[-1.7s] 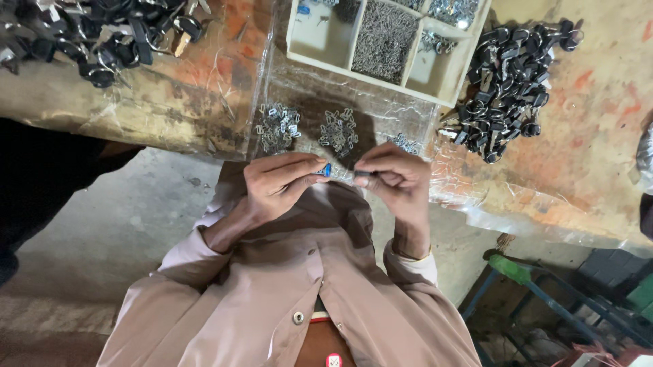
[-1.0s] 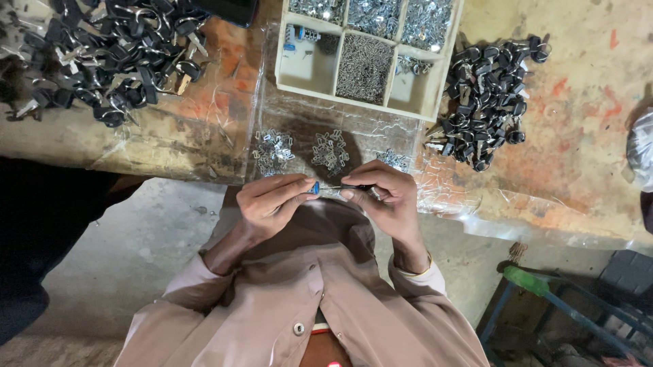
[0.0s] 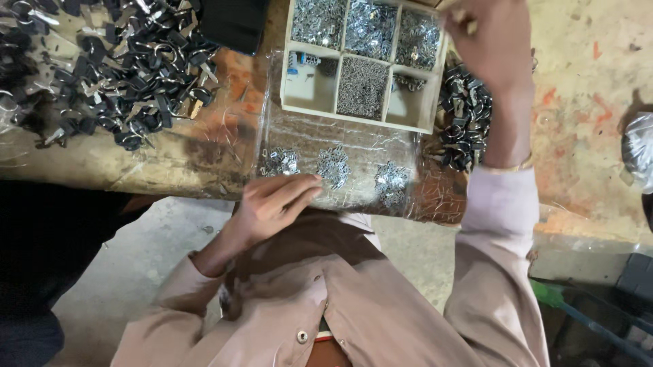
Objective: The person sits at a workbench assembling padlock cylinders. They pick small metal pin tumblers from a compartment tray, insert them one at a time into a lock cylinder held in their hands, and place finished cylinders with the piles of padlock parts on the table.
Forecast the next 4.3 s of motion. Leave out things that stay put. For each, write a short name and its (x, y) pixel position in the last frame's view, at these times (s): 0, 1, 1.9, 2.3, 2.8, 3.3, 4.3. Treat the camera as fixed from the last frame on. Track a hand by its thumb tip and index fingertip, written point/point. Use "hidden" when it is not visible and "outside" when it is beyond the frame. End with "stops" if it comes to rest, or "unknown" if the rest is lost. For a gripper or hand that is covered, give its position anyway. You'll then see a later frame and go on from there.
blue-capped lock cylinder: (309, 59) hidden (354, 93) (355, 93) (356, 101) stops
black-headed keys on a ring: hidden (412, 146) (373, 141) stops
left hand: (316, 189)/(313, 178) (297, 80)/(306, 64) (352, 102)/(355, 83) (349, 102)/(354, 83) (350, 109)/(349, 90) (350, 111)/(346, 97) (349, 112)/(343, 99)
right hand: (445, 33)/(441, 26) (422, 154)/(424, 135) (378, 111)/(382, 101) (377, 98)/(377, 88) (365, 104)/(366, 94) (366, 107)/(363, 96) (372, 107)/(370, 96)

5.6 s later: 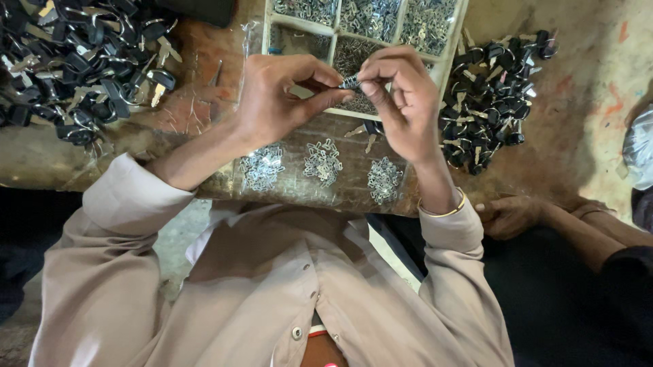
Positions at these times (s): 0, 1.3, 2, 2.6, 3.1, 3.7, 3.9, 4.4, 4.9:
blue-capped lock cylinder: (349, 83) (346, 94) (350, 73) (271, 134) (288, 192) (310, 194) (312, 195) (321, 205) (327, 222)
left hand: (344, 95)/(335, 80) (346, 101)/(336, 88) (342, 81)/(332, 69) (269, 143)/(254, 128) (283, 199)/(275, 184) (306, 204)/(302, 190) (304, 205)/(304, 194) (312, 215)/(313, 203) (315, 228)/(319, 217)
right hand: (365, 81)/(365, 74) (354, 93)/(351, 84) (375, 150)/(391, 149) (286, 206)/(297, 171) (310, 206)/(312, 204) (321, 198)/(333, 190) (320, 202)/(332, 192) (322, 215)/(329, 209) (323, 226)/(336, 225)

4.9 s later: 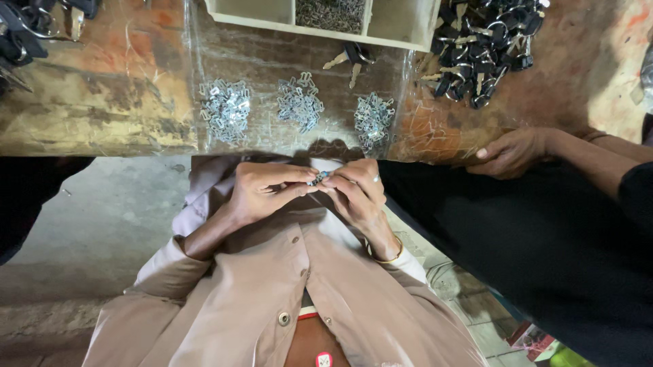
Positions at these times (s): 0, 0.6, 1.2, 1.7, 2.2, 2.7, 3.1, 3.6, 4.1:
blue-capped lock cylinder: (318, 177) (315, 171) (295, 156) (297, 150) (302, 150) (284, 150) (287, 147) (293, 147) (302, 156)
left hand: (306, 185)/(309, 172) (307, 180)/(307, 166) (286, 167)/(285, 153) (291, 162)/(286, 146) (294, 161)/(292, 147) (280, 160)/(274, 146) (283, 159)/(276, 144) (287, 159)/(283, 145) (295, 167)/(291, 157)
right hand: (314, 182)/(328, 179) (325, 181)/(332, 170) (370, 161)/(385, 153) (360, 164)/(363, 161) (309, 159)/(320, 151) (312, 160)/(309, 152) (308, 158)/(317, 141) (309, 161)/(307, 153) (317, 170)/(318, 158)

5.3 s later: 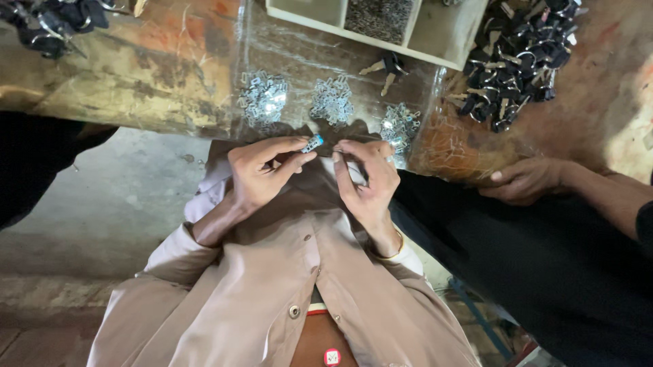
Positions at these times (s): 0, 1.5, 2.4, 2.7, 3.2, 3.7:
blue-capped lock cylinder: (312, 144) (301, 143) (289, 142) (306, 142) (311, 159) (309, 172)
left hand: (306, 155)/(302, 140) (297, 155)/(291, 140) (286, 155)/(276, 142) (301, 154)/(294, 141) (304, 169)/(300, 153) (305, 174)/(266, 169)
right hand: (337, 155)/(338, 148) (314, 152)/(324, 142) (309, 156)/(313, 148) (314, 153)/(333, 141) (316, 168)/(318, 146) (329, 171)/(326, 151)

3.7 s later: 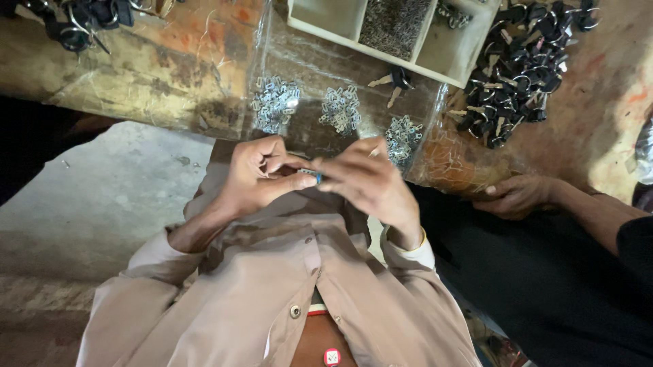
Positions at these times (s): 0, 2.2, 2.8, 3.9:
blue-capped lock cylinder: hidden outside outside (391, 13)
black-headed keys on a ring: hidden hidden (468, 98) (405, 86)
left hand: (306, 178)/(268, 171) (303, 142)/(300, 133) outside (380, 22)/(394, 2)
right hand: (330, 176)/(329, 156) outside (470, 94)/(478, 85) (403, 55)/(411, 44)

